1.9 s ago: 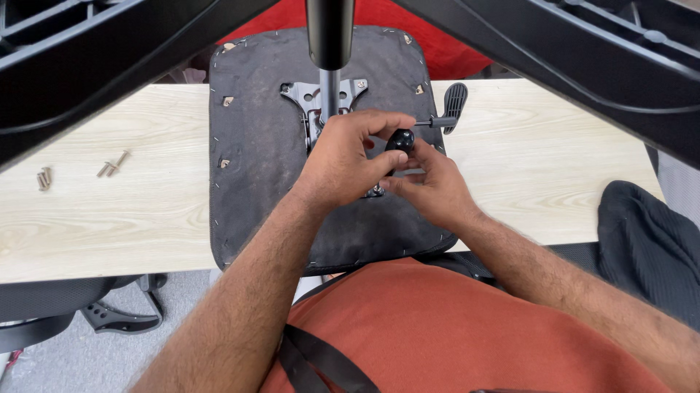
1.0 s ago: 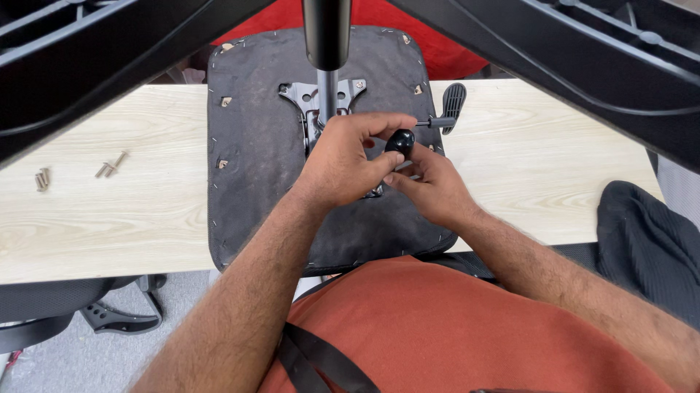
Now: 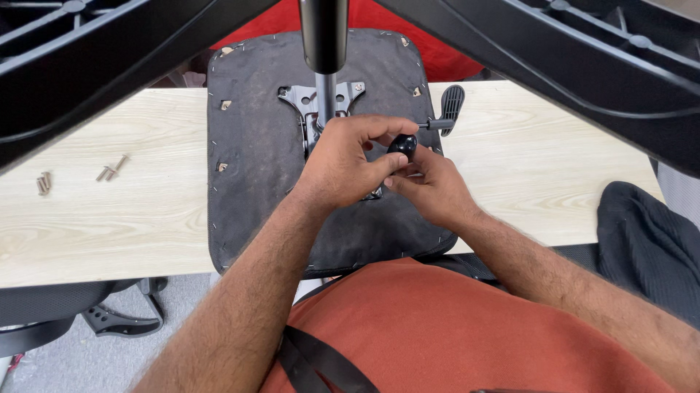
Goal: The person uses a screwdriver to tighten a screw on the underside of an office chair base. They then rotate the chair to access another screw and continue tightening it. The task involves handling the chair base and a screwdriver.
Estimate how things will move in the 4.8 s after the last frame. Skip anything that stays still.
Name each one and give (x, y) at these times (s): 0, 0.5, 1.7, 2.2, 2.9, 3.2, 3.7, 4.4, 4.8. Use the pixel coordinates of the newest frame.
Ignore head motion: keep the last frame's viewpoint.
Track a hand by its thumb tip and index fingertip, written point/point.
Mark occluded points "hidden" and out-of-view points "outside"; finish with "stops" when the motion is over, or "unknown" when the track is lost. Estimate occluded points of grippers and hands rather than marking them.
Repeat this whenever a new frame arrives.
left hand: (406, 157)/(414, 131) (416, 172)/(409, 137) (414, 170)/(408, 115) (406, 159)/(408, 130) (409, 163)/(415, 118) (404, 158)/(409, 129) (414, 171)/(412, 123) (411, 163)/(412, 133) (414, 165)/(417, 117)

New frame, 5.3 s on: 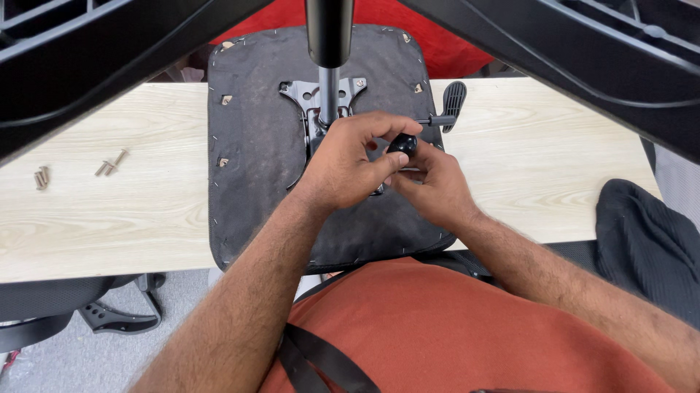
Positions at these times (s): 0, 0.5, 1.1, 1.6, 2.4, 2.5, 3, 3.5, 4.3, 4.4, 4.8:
left hand: (406, 157)/(416, 131) (401, 163)/(398, 119) (394, 165)/(402, 113) (394, 167)/(393, 123) (397, 169)/(398, 142) (396, 168)/(397, 144) (398, 166)/(391, 145) (393, 164)/(395, 131) (395, 160)/(399, 130) (395, 160)/(398, 134) (397, 162)/(398, 138)
right hand: (388, 174)/(391, 152) (387, 169)/(394, 146) (402, 162)/(397, 131) (388, 160)/(406, 127) (404, 158)/(402, 123) (400, 159)/(401, 124) (398, 153)/(405, 127) (394, 155)/(401, 124) (403, 149)/(403, 117) (399, 150)/(404, 117) (392, 153)/(401, 125)

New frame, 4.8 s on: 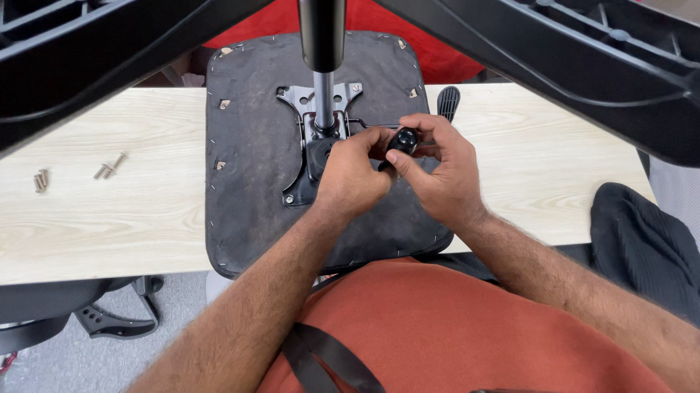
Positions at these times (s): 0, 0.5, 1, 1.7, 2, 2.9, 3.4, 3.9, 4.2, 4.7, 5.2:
left hand: (398, 163)/(399, 140) (396, 166)/(401, 136) (398, 172)/(391, 149) (391, 172)/(392, 149) (388, 179)/(394, 145) (389, 174)/(394, 148) (395, 173)/(392, 152) (389, 172)/(390, 152) (390, 166)/(391, 128) (397, 147)/(409, 118) (413, 162)/(405, 126)
right hand: (394, 155)/(402, 127) (399, 156)/(402, 126) (394, 158)/(406, 132) (389, 160)/(401, 129) (398, 161)/(392, 133) (395, 159)/(400, 119) (392, 155)/(400, 127) (390, 158)/(402, 122) (392, 154)/(402, 122) (386, 166)/(393, 129) (384, 175)/(389, 166)

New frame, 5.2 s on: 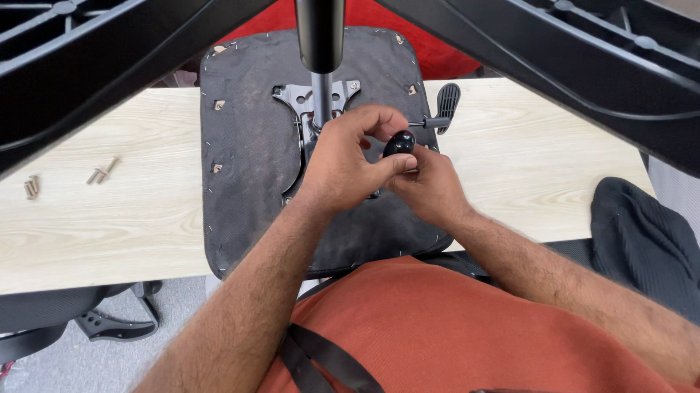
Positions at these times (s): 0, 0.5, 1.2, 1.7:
left hand: (413, 162)/(404, 126) (402, 155)/(410, 120) (410, 159)/(405, 114) (400, 152)/(403, 123)
right hand: (383, 175)/(389, 166) (380, 177)/(382, 154) (384, 174)/(385, 160) (380, 177)/(387, 149)

